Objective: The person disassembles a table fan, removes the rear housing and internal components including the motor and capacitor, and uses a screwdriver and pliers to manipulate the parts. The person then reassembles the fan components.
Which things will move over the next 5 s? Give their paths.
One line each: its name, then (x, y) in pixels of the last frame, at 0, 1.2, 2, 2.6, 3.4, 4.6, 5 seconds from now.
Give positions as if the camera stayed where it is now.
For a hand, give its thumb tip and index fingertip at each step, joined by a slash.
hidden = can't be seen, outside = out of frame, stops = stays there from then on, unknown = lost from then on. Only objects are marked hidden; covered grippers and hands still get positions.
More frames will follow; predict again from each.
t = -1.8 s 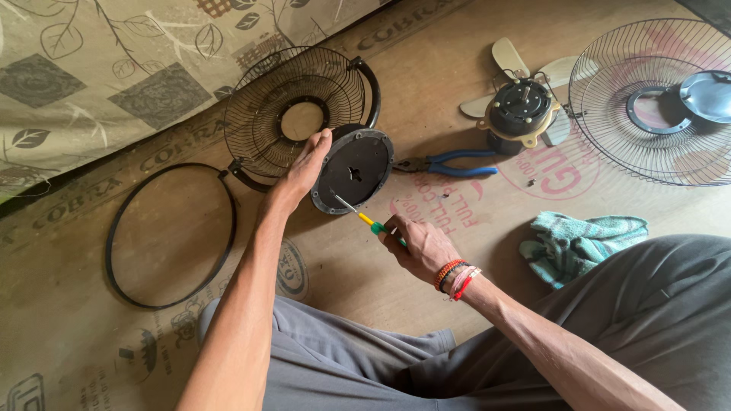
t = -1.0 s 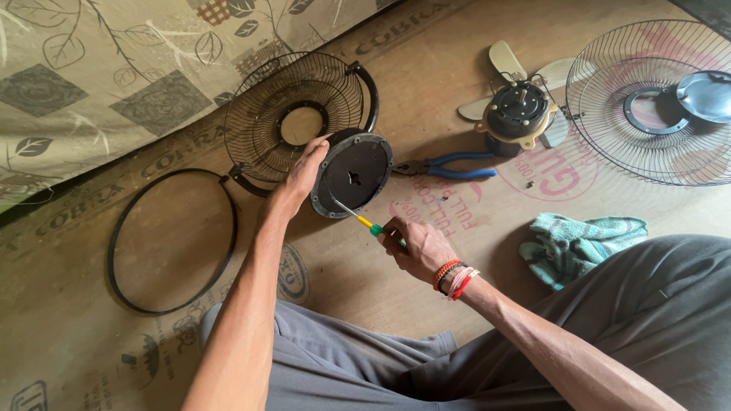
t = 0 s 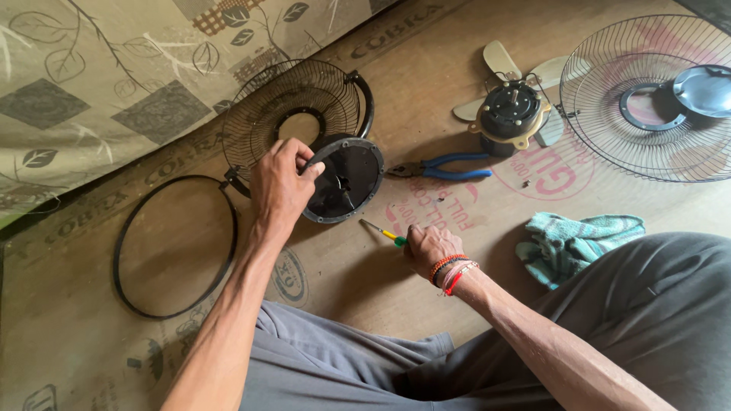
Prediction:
green and yellow screwdriver: (396, 239) (388, 261) stops
round black base cover plate: (344, 182) (340, 186) (337, 189) (336, 189) (335, 191) (359, 217) (383, 174)
black fan base with attached rear grille: (316, 148) (319, 149) (322, 146) (320, 148) (319, 150) (318, 141) (305, 138)
left hand: (320, 167)/(307, 160) (320, 158)/(320, 145) (327, 155)/(326, 149) (326, 155)/(325, 149) (327, 156)/(325, 151) (311, 167)/(308, 139) (289, 164)/(277, 136)
right hand: (406, 243)/(417, 241) (370, 168)/(364, 140) (361, 167)/(348, 152) (358, 169)/(349, 162) (350, 170)/(342, 156) (398, 217)/(397, 209) (429, 170)/(435, 152)

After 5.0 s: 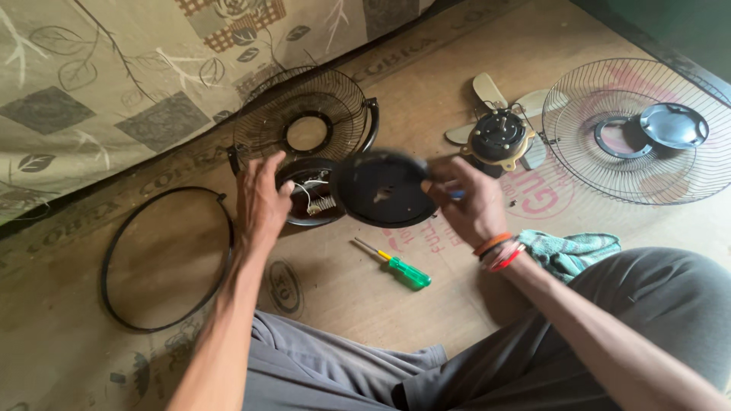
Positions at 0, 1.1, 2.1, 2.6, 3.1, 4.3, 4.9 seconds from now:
round black base cover plate: (385, 191) (390, 223) (406, 225) (414, 233) (414, 228) (425, 203) (425, 204)
left hand: (292, 179)/(281, 153) (380, 195)/(378, 181) (366, 197)/(369, 194) (360, 218)/(369, 198) (347, 224)/(352, 222) (371, 218)/(369, 214) (365, 221)/(367, 221)
right hand: (428, 187)/(434, 171) (405, 213)/(401, 170) (421, 194)/(423, 186) (420, 195)/(421, 192) (416, 194)/(429, 180) (441, 169)/(448, 164) (441, 170)/(448, 166)

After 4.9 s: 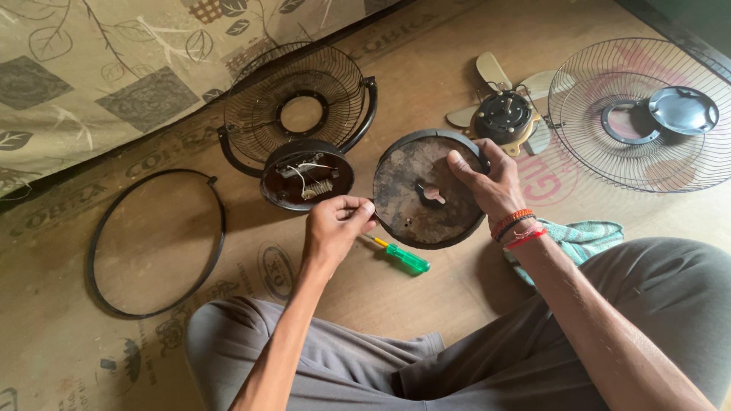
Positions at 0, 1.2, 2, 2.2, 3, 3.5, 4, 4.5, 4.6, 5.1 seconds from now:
round black base cover plate: (429, 190) (422, 192) (404, 173) (389, 154) (435, 96) (422, 133) stops
left hand: (367, 207)/(368, 207) (360, 176)/(356, 180) (373, 168)/(364, 171) (361, 158)/(347, 157) (411, 113)/(410, 102) (415, 193)/(413, 185) (422, 216)/(427, 209) (426, 221)/(427, 216) (428, 222)/(429, 217) (432, 222)/(432, 215)
right hand: (450, 155)/(456, 151) (444, 162)/(454, 157) (462, 150)/(454, 151) (473, 150)/(462, 145) (451, 185)/(454, 173) (451, 191)/(450, 179) (446, 203)/(444, 195) (532, 173)/(539, 182) (532, 171)/(535, 180) (546, 171)/(551, 172)

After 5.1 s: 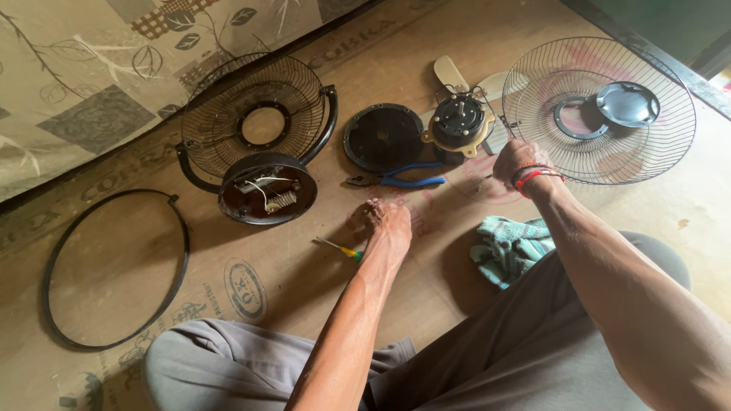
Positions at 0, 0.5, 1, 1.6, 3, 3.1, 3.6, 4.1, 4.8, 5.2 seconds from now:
green and yellow screwdriver: (354, 253) (354, 253) (354, 253) (350, 264) (358, 247) (358, 247) (348, 236) stops
left hand: (403, 225)/(402, 219) (399, 224)/(402, 218) (384, 218)/(388, 215) (243, 169)/(245, 169) (296, 217)/(295, 222) (323, 221)/(320, 224) (399, 193)/(404, 197) (384, 232)/(388, 223) (385, 234)/(384, 216) (388, 230)/(382, 212)
right hand: (507, 171)/(511, 172) (474, 186)/(476, 182) (389, 253)/(400, 243) (373, 264)/(385, 257) (368, 260)/(383, 254) (371, 250)/(381, 241) (420, 197)/(414, 185) (508, 173)/(515, 172) (427, 210)/(431, 195) (475, 172)/(486, 176)

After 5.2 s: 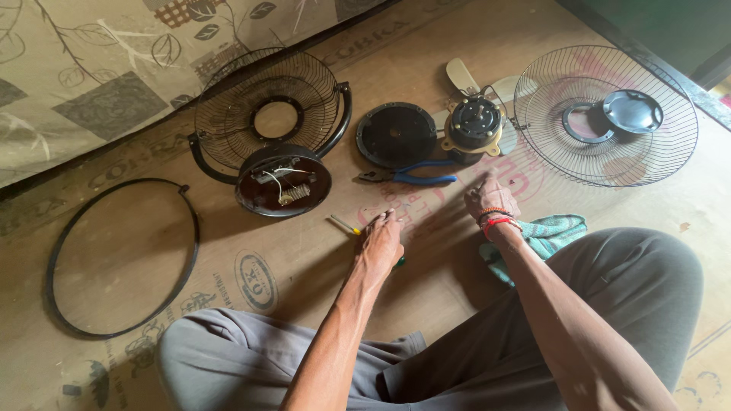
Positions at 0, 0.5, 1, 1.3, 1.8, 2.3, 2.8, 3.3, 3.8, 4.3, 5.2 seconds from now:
green and yellow screwdriver: (359, 233) (359, 233) (373, 240) (375, 237) (374, 237) (386, 208) (371, 207) (359, 199) stops
left hand: (399, 229)/(393, 212) (398, 235)/(395, 214) (340, 211)/(340, 205) (268, 171)/(256, 152) (281, 181)/(272, 149) (309, 194)/(299, 140) (323, 199)/(295, 153) (329, 193)/(292, 154) (332, 187)/(296, 152) stops
right hand: (482, 175)/(492, 179) (438, 201)/(452, 184) (383, 257)/(393, 246) (387, 259)/(393, 246) (385, 256)/(392, 244) (400, 208)/(401, 222) (392, 217)/(385, 223) (374, 199)/(367, 220) stops

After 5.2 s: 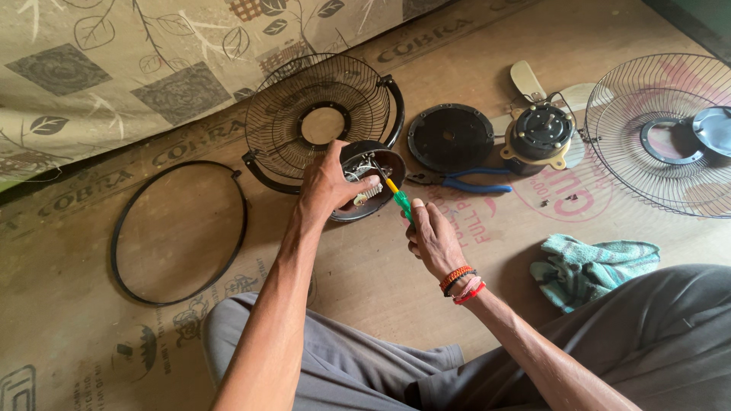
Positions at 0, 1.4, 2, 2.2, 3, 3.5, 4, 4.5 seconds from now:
right hand: (417, 202)/(408, 224) (397, 207)/(409, 209) (414, 195)/(426, 182) (411, 195)/(432, 187) (406, 191)/(416, 185) (413, 191)/(421, 187) (416, 192)/(418, 197) (414, 198)/(428, 195)

